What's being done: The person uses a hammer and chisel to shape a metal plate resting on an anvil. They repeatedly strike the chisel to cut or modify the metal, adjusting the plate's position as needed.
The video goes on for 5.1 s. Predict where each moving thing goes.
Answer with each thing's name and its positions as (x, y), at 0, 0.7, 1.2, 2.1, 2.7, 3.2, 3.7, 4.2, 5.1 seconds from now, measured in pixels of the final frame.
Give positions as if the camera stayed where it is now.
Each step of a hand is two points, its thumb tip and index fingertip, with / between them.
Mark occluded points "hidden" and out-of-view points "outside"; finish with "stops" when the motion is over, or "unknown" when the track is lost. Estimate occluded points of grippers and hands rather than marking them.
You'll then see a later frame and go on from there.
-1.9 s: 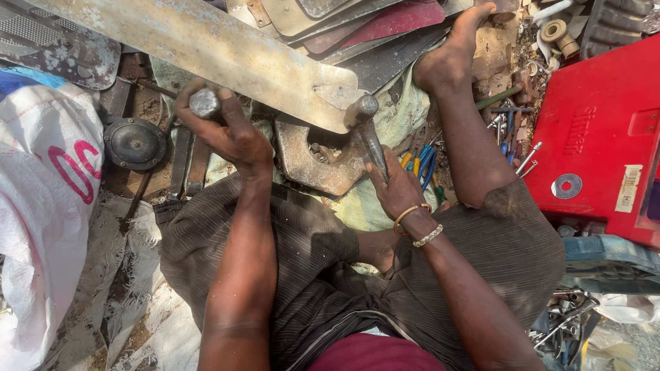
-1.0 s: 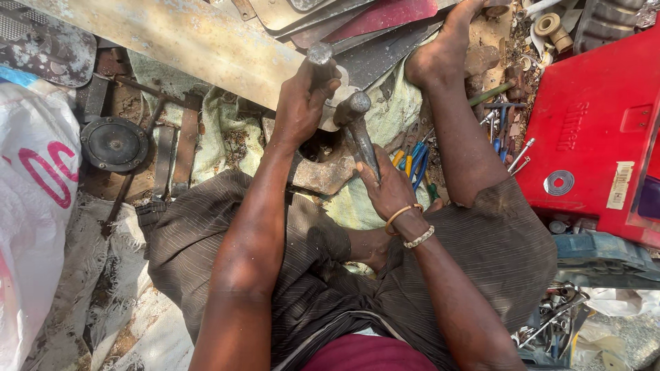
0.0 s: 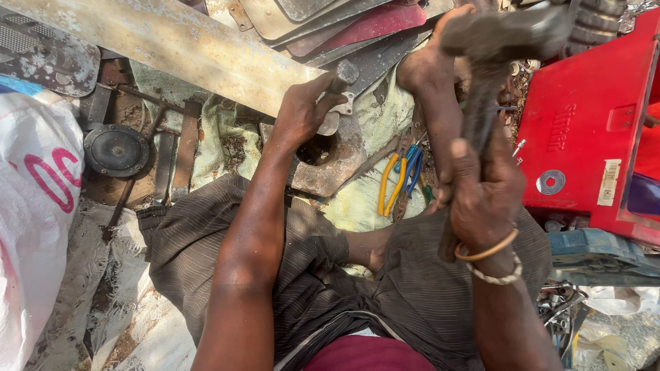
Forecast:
steel hammer: (483, 103) (618, 176) (585, 78) (382, 239) (401, 268) (401, 259) (398, 262) (395, 253) (397, 265)
steel chisel: (339, 82) (336, 87) (342, 80) (297, 73) (260, 114) (330, 160) (347, 164) (230, 150) (229, 164)
cream metal fan blade: (186, 46) (186, 46) (186, 46) (186, 46) (186, 46) (186, 46) (186, 46) (186, 46) (256, 105)
small cream mounting bracket: (343, 103) (343, 103) (343, 103) (343, 103) (343, 103) (343, 103) (343, 103) (343, 103) (334, 172)
left hand: (342, 99)/(339, 82) (346, 102)/(340, 93) (345, 99)/(339, 95) (308, 70)/(306, 70) (272, 104)/(274, 104) (340, 162)/(340, 154) (366, 176)/(356, 168) (233, 142)/(243, 151) (288, 160)/(274, 144)
right hand: (461, 143)/(476, 110) (571, 2)/outside (527, 61)/(540, 23) (377, 244)/(372, 245) (370, 216)/(363, 209) (396, 238)/(390, 233) (391, 222)/(388, 213) (374, 187)/(382, 171) (368, 199)/(363, 190)

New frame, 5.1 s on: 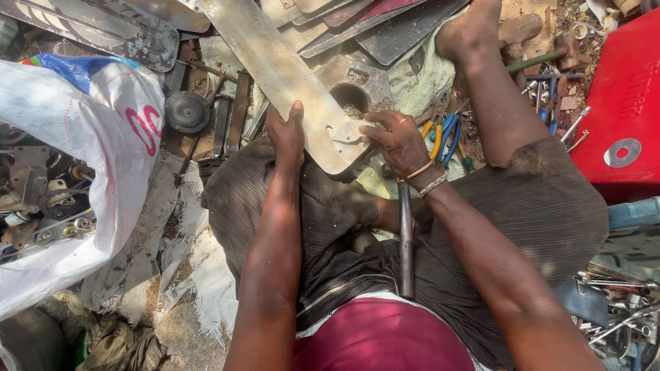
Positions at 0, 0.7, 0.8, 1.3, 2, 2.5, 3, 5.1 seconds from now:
steel hammer: (405, 216) (405, 216) (405, 216) (410, 220) (405, 197) (405, 197) (405, 197) (386, 85)
cream metal fan blade: (284, 72) (281, 67) (293, 71) (91, 17) (115, 29) stops
small cream mounting bracket: (351, 131) (103, 182) (18, 244) (18, 244) hidden hidden hidden hidden
grey speckled metal fan blade: outside outside outside outside outside (267, 7) (297, 31) (278, 48)
left hand: (299, 108)/(289, 96) (282, 102)/(280, 94) (291, 104)/(289, 94) (41, 24)/(31, 33) (274, 26)/(266, 22) (296, 64)/(312, 76) (269, 37)/(267, 44) (286, 74)/(254, 75)
right hand: (367, 140)/(361, 129) (284, 137)/(292, 93) (343, 114)/(365, 75) (396, 173)/(398, 161) outside (223, 127)/(220, 102) (415, 78)/(421, 69) (379, 118)/(389, 118)

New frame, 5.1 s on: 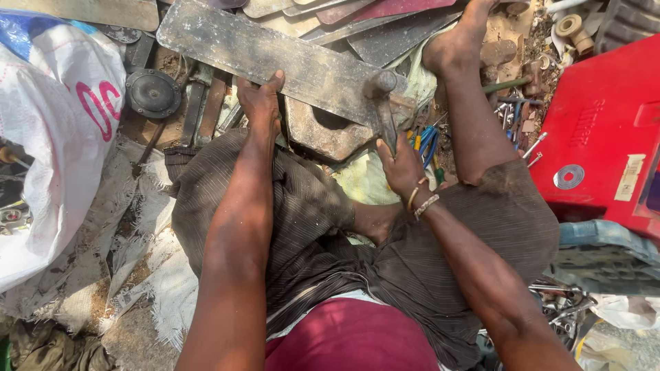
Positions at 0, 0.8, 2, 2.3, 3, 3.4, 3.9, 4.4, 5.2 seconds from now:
steel hammer: (386, 115) (547, 72) (418, 149) (466, 141) (412, 97) (459, 97) (626, 106) (429, 158) (525, 63)
grey speckled metal fan blade: (278, 62) (278, 67) (270, 57) (255, 74) (255, 71) (258, 76) (250, 67) (251, 66) (242, 59)
left hand: (279, 86)/(240, 81) (278, 91)/(240, 86) (274, 90)/(242, 94) (270, 90)/(247, 82) (278, 88)/(239, 77) (273, 90)/(240, 83) (270, 93)/(228, 94) (261, 83)/(245, 79) (256, 84)/(248, 90)
right hand: (376, 147)/(384, 148) (497, 132)/(487, 135) (409, 177)/(406, 187) (448, 173)/(441, 186) (407, 141)/(408, 134) (423, 110)/(432, 105) (530, 105)/(512, 107) (416, 183)/(411, 196) (482, 134)/(469, 146)

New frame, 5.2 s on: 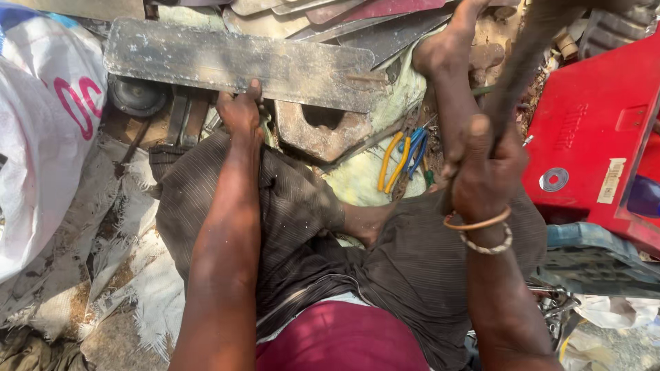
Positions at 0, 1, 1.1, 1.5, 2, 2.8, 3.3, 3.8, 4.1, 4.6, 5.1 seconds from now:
steel hammer: (516, 72) (390, 130) (411, 158) (395, 214) (397, 218) (395, 220) (393, 215) (378, 212) stops
steel chisel: (237, 131) (237, 131) (237, 131) (237, 131) (237, 131) (212, 143) (265, 106) (272, 73) (247, 47) (310, 48) (326, 51)
grey speckled metal fan blade: (242, 65) (244, 69) (253, 79) (261, 79) (273, 80) (273, 80) (273, 80) (262, 81) (259, 64) (265, 67) (267, 65)
left hand: (256, 89)/(248, 95) (262, 85)/(249, 84) (259, 85)/(243, 83) (192, 99)/(195, 105) (124, 131)/(131, 136) (203, 152)/(190, 143) (258, 85)/(263, 91) (272, 53)/(279, 59) (245, 43)/(260, 42) (322, 52)/(325, 46) (343, 57)/(342, 51)
right hand: (475, 140)/(462, 152) (386, 159)/(390, 176) (395, 175)/(395, 191) (392, 212)/(386, 227) (388, 220)/(389, 230) (378, 224)/(383, 227) (376, 221)/(382, 223) (346, 132)/(347, 89) (359, 103)/(354, 74) (330, 122)/(349, 91) (336, 118)/(353, 88)

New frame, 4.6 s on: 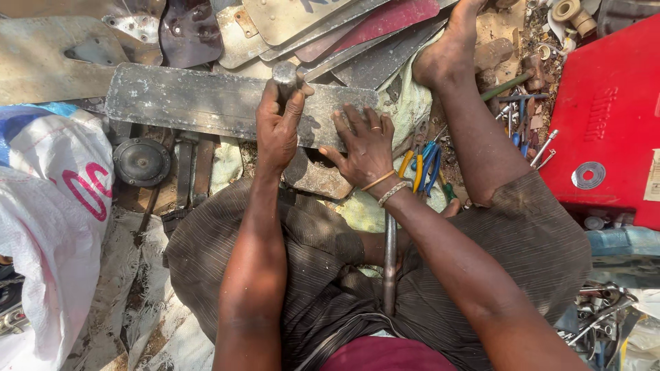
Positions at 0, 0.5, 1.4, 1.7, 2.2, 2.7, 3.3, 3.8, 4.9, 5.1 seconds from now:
steel hammer: (390, 242) (390, 242) (398, 233) (397, 234) (476, 172) (551, 67) (649, 95) (628, 149) (395, 113) (615, 155)
steel chisel: (286, 88) (305, 85) (337, 86) (335, 85) (344, 88) (336, 89) (337, 86) (337, 87) (333, 84) (342, 85)
grey speckled metal fan blade: (242, 106) (244, 107) (229, 114) stops
left hand: (299, 95)/(301, 82) (324, 92)/(322, 81) (352, 97)/(350, 89) (348, 97)/(346, 91) (353, 108)/(353, 102) (345, 107)/(341, 108) (343, 102)/(343, 99) (343, 99)/(338, 99) (350, 102)/(347, 96) (345, 99)/(346, 95)
right hand: (323, 154)/(338, 116) (329, 150)/(342, 113) (386, 237)/(387, 224) (387, 237)/(384, 219) (456, 203)/(464, 176) (502, 140)/(539, 86) (550, 132)/(620, 43) (482, 27)/(470, 25) (382, 122)/(391, 81) (561, 95)/(636, 13)

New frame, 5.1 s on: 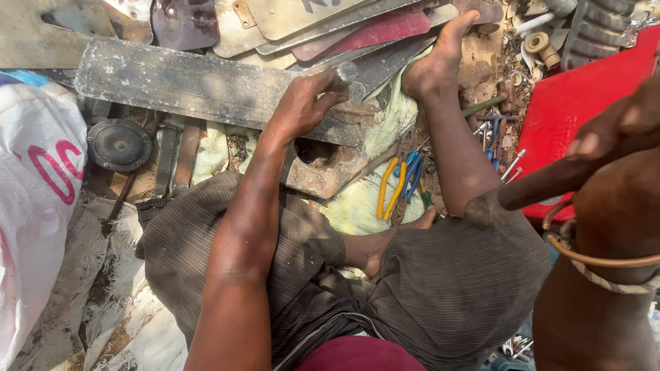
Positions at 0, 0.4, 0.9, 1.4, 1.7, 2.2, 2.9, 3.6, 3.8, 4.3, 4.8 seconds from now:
steel hammer: (608, 160) (491, 74) (479, 79) (487, 67) (396, 104) (404, 99) (377, 258) (625, 184) (410, 118) (390, 108) (378, 253)
steel chisel: (341, 79) (345, 84) (334, 81) (340, 77) (332, 82) (341, 81) (320, 74) (350, 93) (354, 96) (335, 87) (231, 81)
left hand: (343, 93)/(344, 90) (345, 95)/(349, 81) (343, 99)/(342, 91) (344, 103)/(342, 90) (349, 103)/(335, 92) (343, 102)/(346, 89) (334, 78)/(337, 74) (349, 102)/(353, 89) (352, 109)/(358, 92) (348, 107)/(347, 91) (253, 78)/(249, 86)
right hand: (565, 103)/(633, 37) (453, 106)/(470, 62) (463, 104)/(495, 59) (456, 123)/(482, 72) (397, 114)/(414, 84) (399, 123)/(412, 109) (369, 248)/(364, 253) (584, 153)/(597, 129) (425, 137)/(439, 136) (400, 120)/(413, 127) (373, 242)/(372, 251)

